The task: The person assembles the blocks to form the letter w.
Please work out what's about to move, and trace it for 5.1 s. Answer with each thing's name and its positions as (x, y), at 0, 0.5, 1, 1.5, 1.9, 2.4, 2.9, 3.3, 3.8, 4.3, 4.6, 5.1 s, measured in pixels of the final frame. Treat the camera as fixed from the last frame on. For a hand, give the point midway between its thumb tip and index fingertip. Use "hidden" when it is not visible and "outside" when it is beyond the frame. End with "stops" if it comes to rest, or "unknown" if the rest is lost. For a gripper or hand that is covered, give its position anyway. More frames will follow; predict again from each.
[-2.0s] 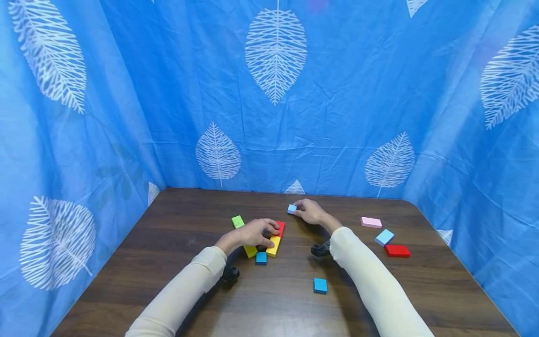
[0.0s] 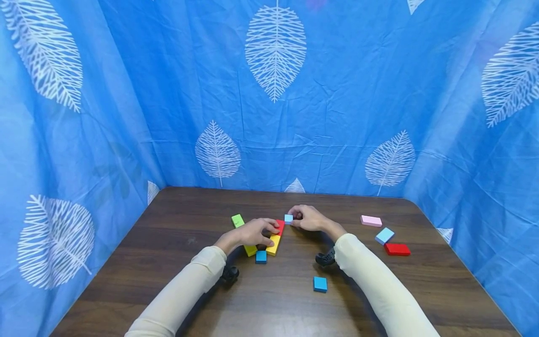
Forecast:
pink rectangular block: (371, 221) (371, 221) (371, 221) (371, 221) (371, 221) (371, 221) (371, 221) (370, 220) (369, 220) (356, 217) (347, 220) (327, 225)
right hand: (292, 221) (293, 219) (303, 222) (317, 227) (335, 225) (354, 222) (366, 217) (371, 223) (368, 222) (355, 219) (348, 221) (327, 226)

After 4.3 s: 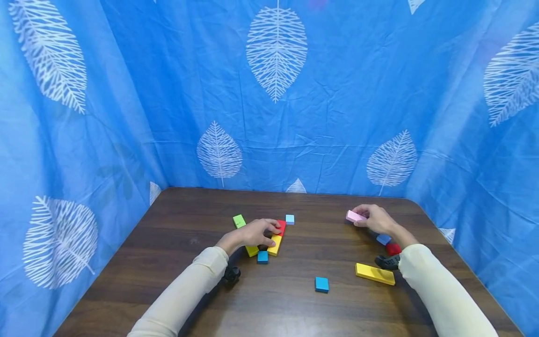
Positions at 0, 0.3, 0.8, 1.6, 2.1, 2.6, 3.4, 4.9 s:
pink rectangular block: (356, 217) (347, 219) (327, 224) (303, 232) (303, 234) (303, 235) (300, 231) (301, 231)
right hand: (356, 219) (349, 220) (328, 226) (303, 234) (304, 232) (305, 235) (301, 233) (309, 230)

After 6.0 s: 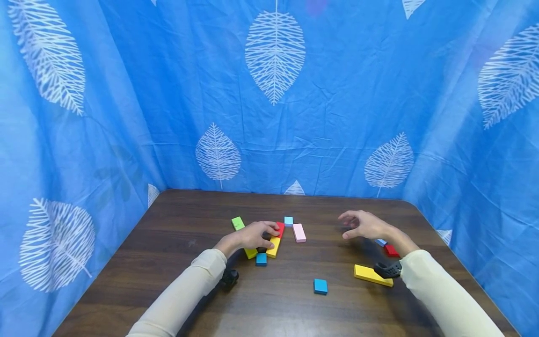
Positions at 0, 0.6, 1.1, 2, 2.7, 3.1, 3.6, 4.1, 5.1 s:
light blue rectangular block: (382, 242) (382, 242) (384, 237) (376, 233) (351, 232) (336, 239) (321, 246) (310, 254) (305, 252)
right hand: (343, 228) (368, 230) (386, 234) (378, 234) (352, 233) (337, 239) (323, 247) (311, 254) (308, 254)

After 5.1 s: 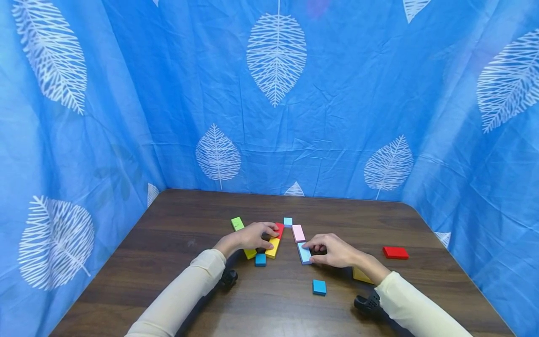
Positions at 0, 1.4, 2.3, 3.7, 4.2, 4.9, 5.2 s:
teal square block: (319, 287) (319, 287) (319, 287) (319, 287) (319, 281) (315, 266) (315, 265)
right hand: (307, 255) (306, 252) (314, 252) (316, 284) (319, 284) (315, 267) (315, 267)

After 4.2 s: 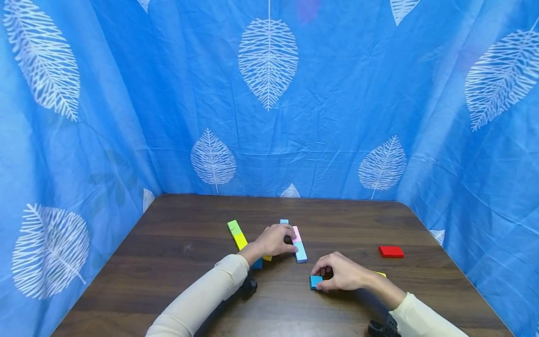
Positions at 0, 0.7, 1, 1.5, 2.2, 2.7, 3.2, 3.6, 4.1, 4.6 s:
teal square block: (316, 282) (312, 267) stops
long yellow block: (382, 274) (382, 274) (382, 274) (382, 274) (382, 274) (382, 274) (363, 273) (350, 263) (335, 253) (325, 253)
right hand: (316, 285) (311, 268) (312, 268) (312, 268) (318, 264) (346, 269) (357, 279) (346, 270) (334, 259) (326, 258)

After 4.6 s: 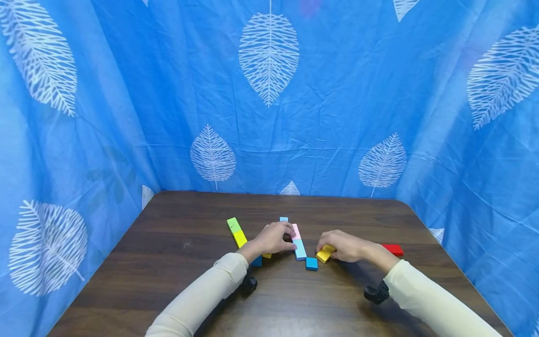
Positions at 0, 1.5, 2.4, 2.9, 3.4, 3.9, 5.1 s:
red rectangular block: (392, 250) (392, 250) (392, 250) (392, 250) (392, 250) (388, 260) (348, 241)
right hand: (325, 256) (327, 247) (339, 239) (365, 237) (380, 246) (383, 254) (345, 236)

